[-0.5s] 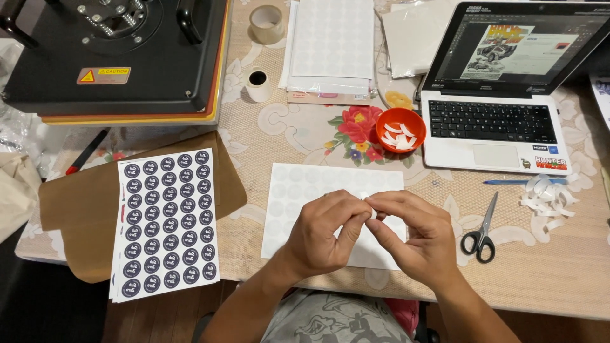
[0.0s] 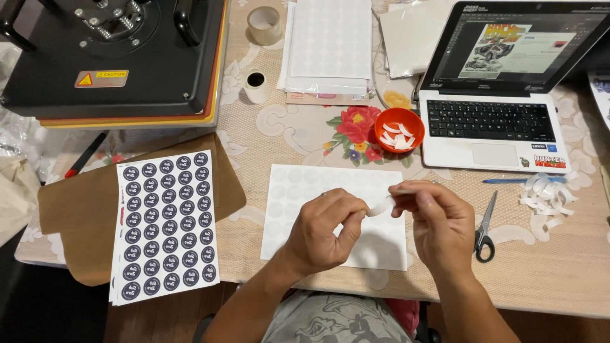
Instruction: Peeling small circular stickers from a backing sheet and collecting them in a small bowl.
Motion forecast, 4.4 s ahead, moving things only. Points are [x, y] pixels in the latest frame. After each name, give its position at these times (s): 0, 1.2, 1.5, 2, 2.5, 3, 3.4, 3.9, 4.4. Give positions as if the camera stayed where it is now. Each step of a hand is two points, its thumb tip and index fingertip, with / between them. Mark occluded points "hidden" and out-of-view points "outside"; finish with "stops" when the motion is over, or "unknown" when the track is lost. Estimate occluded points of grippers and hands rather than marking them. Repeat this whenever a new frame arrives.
small white sticker piece: [400, 193] [460, 202] [471, 204] [434, 201] [403, 198] [423, 198] [415, 195] [394, 183] [373, 172]
white backing paper strip: [382, 206] [572, 196] hidden hidden hidden hidden hidden hidden hidden
left hand: [362, 209]/[370, 215] [322, 196]/[328, 191] [279, 184]/[265, 169] [284, 190]/[268, 181] [299, 183]/[279, 162] [347, 182]/[348, 174] [349, 180]/[351, 171] [356, 184]/[358, 178] [356, 181]/[359, 178]
right hand: [424, 192]/[402, 189] [593, 185]/[581, 193] [479, 203]/[447, 196] [438, 202]/[414, 193] [411, 193]/[387, 187] [428, 192]/[401, 184] [417, 193]/[397, 181] [385, 160]/[383, 153] [382, 175]/[371, 168]

